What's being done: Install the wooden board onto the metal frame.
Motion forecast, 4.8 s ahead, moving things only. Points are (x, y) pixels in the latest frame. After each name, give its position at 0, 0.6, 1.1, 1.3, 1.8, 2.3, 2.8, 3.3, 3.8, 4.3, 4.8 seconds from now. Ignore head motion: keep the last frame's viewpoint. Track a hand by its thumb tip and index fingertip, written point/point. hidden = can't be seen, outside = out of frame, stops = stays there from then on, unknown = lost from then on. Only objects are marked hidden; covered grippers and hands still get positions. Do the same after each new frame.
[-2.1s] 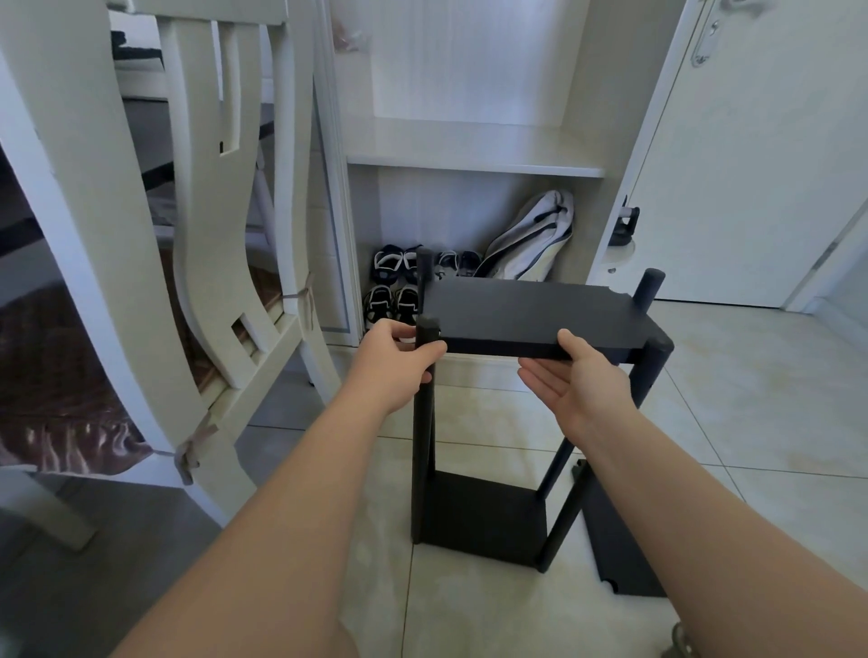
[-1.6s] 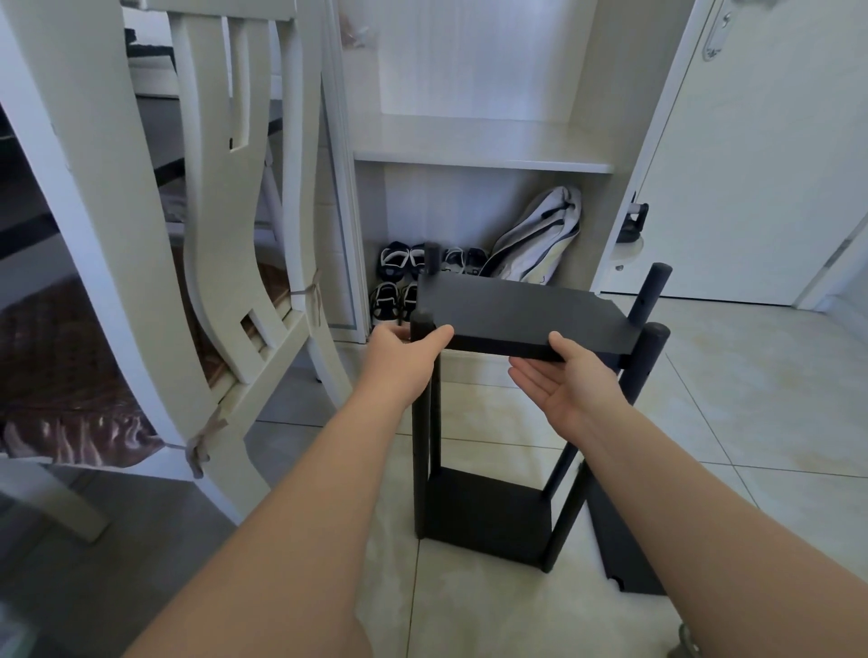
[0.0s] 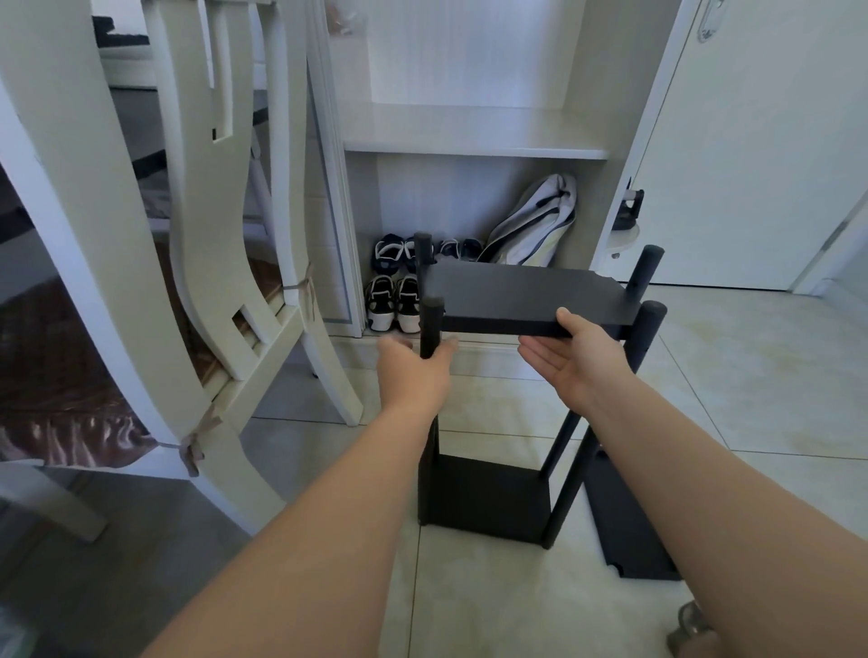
black shelf board: (529, 297) (525, 303) (530, 296) (527, 300) (529, 310) (537, 317) (538, 316) (535, 313) (534, 315) (539, 321) (533, 357)
black four-post metal frame: (509, 414) (516, 418) (524, 418) (528, 421) (528, 424) (529, 421) (521, 413) (518, 416) (520, 423) stops
left hand: (450, 333)/(417, 341) (512, 304)/(515, 319) (508, 314)/(504, 316) (507, 317)/(501, 317) (506, 324)/(498, 322) (510, 330)/(509, 329) (508, 328)/(507, 329) (508, 328)/(509, 328) (511, 330)/(509, 331) (510, 335)/(510, 337) (511, 381)/(501, 387)
right hand: (550, 315)/(545, 323) (548, 323)/(540, 331) (620, 325)/(607, 346) (686, 321)/(687, 328) (666, 341)/(681, 333) (724, 274)/(710, 280) (670, 253)/(680, 259) (653, 253)/(667, 259) (648, 280)/(629, 274) (609, 343)/(598, 361) (587, 396)/(579, 396)

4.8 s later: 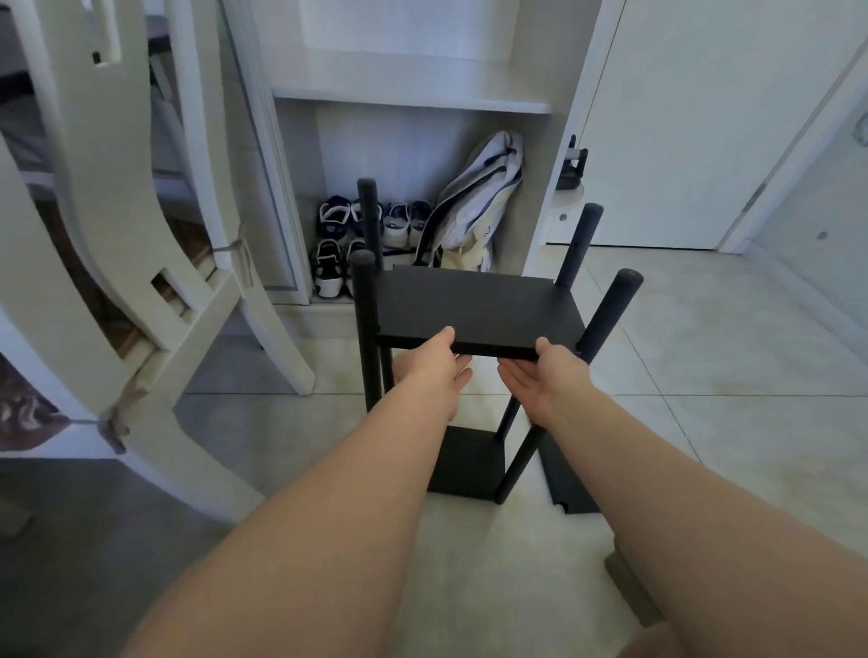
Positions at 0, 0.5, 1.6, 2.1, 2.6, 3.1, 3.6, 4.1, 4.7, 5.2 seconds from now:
black shelf board: (477, 309) (466, 380) (468, 388) (439, 365) (442, 397) (460, 405) (459, 395) (445, 377) (478, 373) (449, 384)
black four-post metal frame: (468, 373) (468, 373) (474, 383) (449, 376) (437, 401) (450, 413) (443, 408) (428, 393) (457, 385) (429, 389)
left hand: (456, 334)/(447, 341) (442, 403)/(433, 414) (392, 387)/(383, 386) (389, 321)/(381, 310) (434, 345)/(425, 322) (488, 391)/(459, 337) (473, 356)/(449, 368) (464, 361)/(450, 370) (494, 367)/(477, 377) (462, 387)/(446, 396)
right hand: (529, 344)/(523, 346) (507, 409)/(505, 411) (516, 419)/(507, 423) (515, 354)/(515, 346) (544, 338)/(538, 302) (559, 363)/(555, 354) (550, 386)/(548, 371) (529, 387)/(530, 378) (561, 404)/(564, 394) (529, 417)/(536, 407)

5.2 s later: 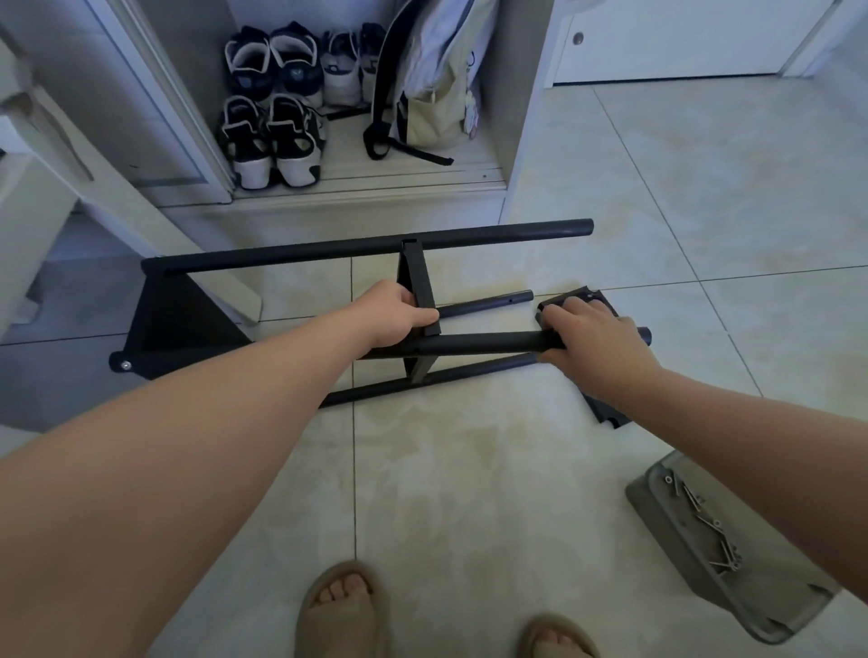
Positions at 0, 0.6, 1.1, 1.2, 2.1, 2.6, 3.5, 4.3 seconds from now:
black shelf board: (420, 309) (410, 313) (414, 320) (414, 324) (411, 323) (415, 324) (412, 322) (553, 319)
black four-post metal frame: (393, 319) (390, 319) (391, 325) (391, 328) (390, 328) (392, 327) (389, 328) (529, 326)
black shelf board: (594, 360) (594, 360) (594, 360) (594, 360) (594, 360) (594, 360) (594, 360) (685, 355)
left hand: (440, 313)/(418, 326) (421, 309)/(410, 321) (423, 322)/(411, 330) (426, 324)/(412, 334) (422, 320)/(414, 325) (423, 319)/(420, 327) (422, 316)/(414, 332) (577, 328)/(561, 342)
right hand: (540, 349)/(550, 333) (534, 350)/(546, 335) (538, 358)/(550, 344) (537, 361)/(549, 346) (539, 360)/(548, 345) (537, 352)/(544, 337) (540, 345)/(541, 340) (694, 380)/(690, 370)

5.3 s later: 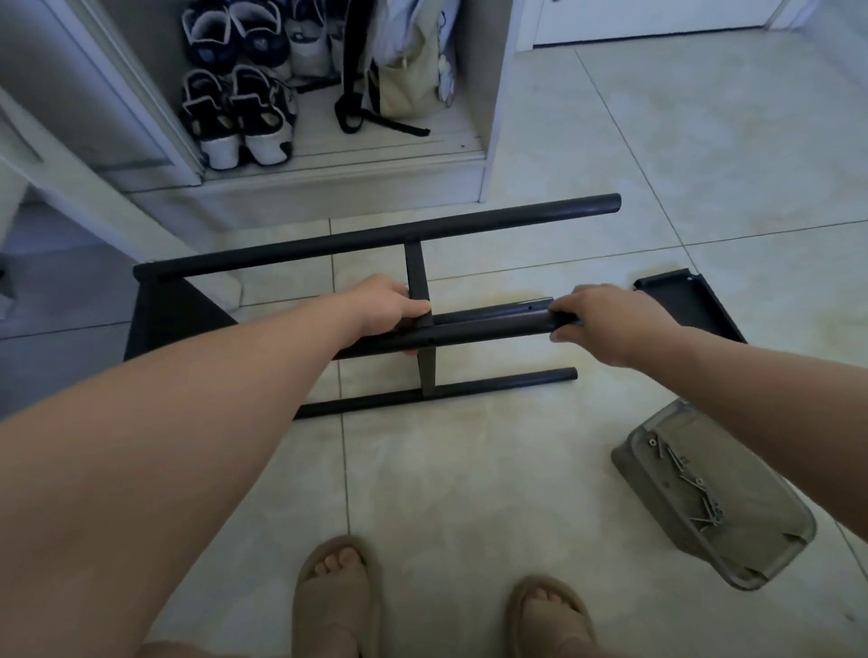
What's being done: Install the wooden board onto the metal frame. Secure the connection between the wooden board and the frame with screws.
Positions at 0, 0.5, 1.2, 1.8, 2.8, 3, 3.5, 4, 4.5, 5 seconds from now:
black shelf board: (422, 312) (407, 313) stops
black four-post metal frame: (404, 319) (393, 317) (390, 313) (391, 310) (375, 301) stops
translucent gray plastic hardware box: (713, 493) (713, 493) (713, 493) (713, 493) (713, 493) (713, 493) (724, 477) (728, 475) (682, 492) (682, 492)
silver screw: hidden hidden hidden hidden hidden hidden hidden hidden (730, 400) (609, 371)
left hand: (429, 307)/(423, 326) (413, 304)/(403, 325) (409, 303)/(399, 319) (406, 288)/(394, 314) (690, 469)/(676, 412) (664, 442)/(638, 404) (644, 451)/(645, 453) (646, 442)/(630, 446) (620, 413)/(593, 409) (402, 404)/(399, 400)
right hand: (551, 327)/(553, 320) (529, 323)/(536, 326) (531, 322)/(537, 327) (526, 311)/(527, 300) (745, 480)/(737, 455) (709, 476)/(701, 468) (665, 452)/(669, 448) (681, 452)/(685, 456) (743, 412)/(743, 416) (521, 362)/(501, 356)

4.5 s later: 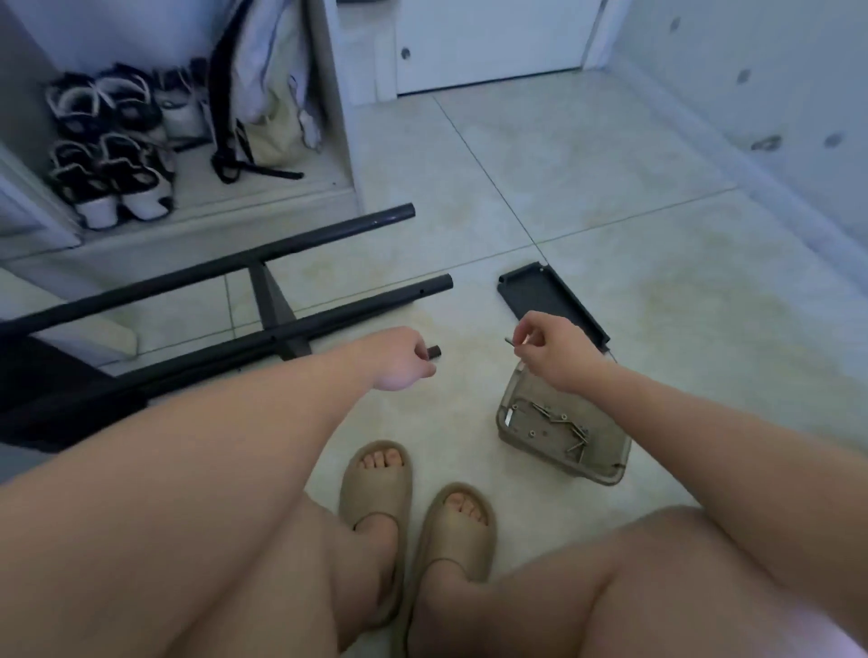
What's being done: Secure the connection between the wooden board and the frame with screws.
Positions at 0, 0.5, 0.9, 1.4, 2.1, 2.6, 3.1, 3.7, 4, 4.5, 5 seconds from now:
black shelf board: (278, 319) (278, 319) (278, 319) (286, 321) (289, 320) (290, 321) (291, 322) (288, 323) (294, 322) (311, 317) (310, 322)
black four-post metal frame: (244, 336) (244, 336) (244, 336) (285, 332) (286, 331) (289, 331) (292, 331) (290, 333) (293, 333) (310, 327) (285, 324)
silver screw: (511, 342) (424, 337) (354, 333) (266, 327) (263, 340) (263, 340) (263, 342) (269, 343) (275, 340) (298, 333) (299, 336)
left hand: (434, 366)/(422, 369) (233, 377)/(239, 379) (219, 336)/(227, 337) (253, 303)/(251, 340) (265, 307)/(264, 338) (265, 305)/(269, 335) (265, 308)/(267, 338) (264, 307)/(265, 334) (268, 309)/(270, 336) (286, 303)/(278, 326) (420, 323)/(424, 290)
right hand: (523, 349)/(519, 351) (300, 323)/(285, 321) (271, 321)/(260, 324) (284, 319)/(278, 324) (279, 342)/(278, 343) (283, 347)/(279, 345) (273, 344)/(269, 344) (268, 337)/(287, 322) (274, 333)/(294, 327) (296, 329)/(318, 322) (463, 351)/(466, 304)

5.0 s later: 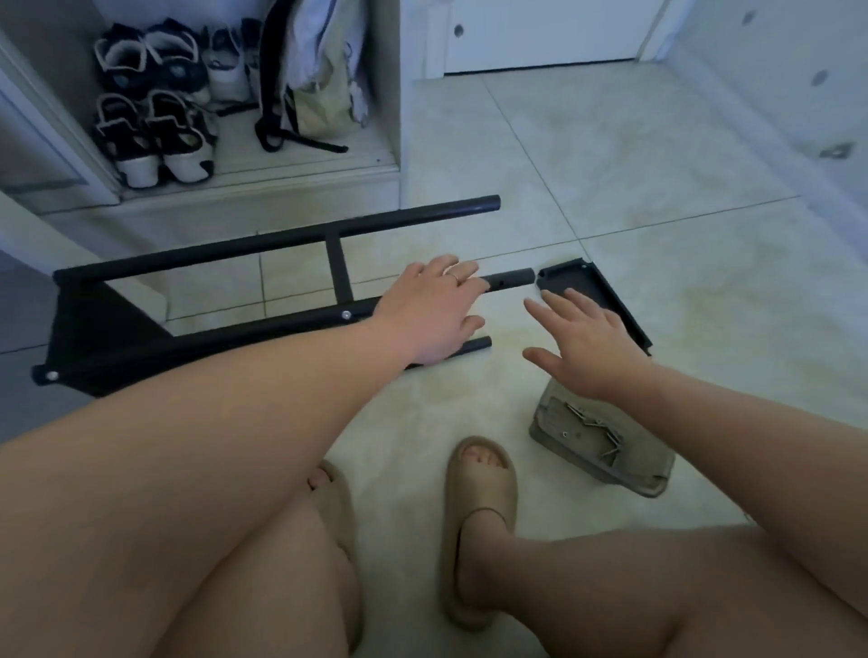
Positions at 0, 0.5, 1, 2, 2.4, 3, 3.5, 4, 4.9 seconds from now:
black shelf board: (340, 282) (340, 282) (340, 282) (340, 282) (340, 282) (346, 299) (361, 300) (380, 321) (402, 343)
black four-post metal frame: (301, 305) (301, 305) (301, 305) (301, 305) (301, 305) (346, 310) (356, 312) (373, 329) (387, 353)
translucent gray plastic hardware box: (605, 434) (605, 434) (608, 427) (586, 432) stops
silver screw: (346, 315) (346, 315) (346, 315) (346, 315) (346, 315) (345, 315) (355, 318) (368, 356) (387, 381)
small metal nut: hidden (575, 427) (571, 400) (558, 310) (353, 270) hidden hidden hidden hidden
left hand: (482, 313)/(485, 278) (556, 390)/(546, 367) (550, 409)/(542, 413) (469, 328)/(465, 350) (318, 260)/(379, 297) (281, 273)/(274, 284) (337, 274)/(322, 301) (361, 315)/(351, 343) (382, 341)/(372, 365)
right hand: (523, 347)/(526, 297) (613, 423)/(606, 401) (570, 442)/(566, 425) (562, 313)/(552, 303) (373, 272)/(342, 248) (330, 319)/(349, 297) (344, 313)/(367, 315) (360, 354)/(390, 356) (373, 377)/(387, 279)

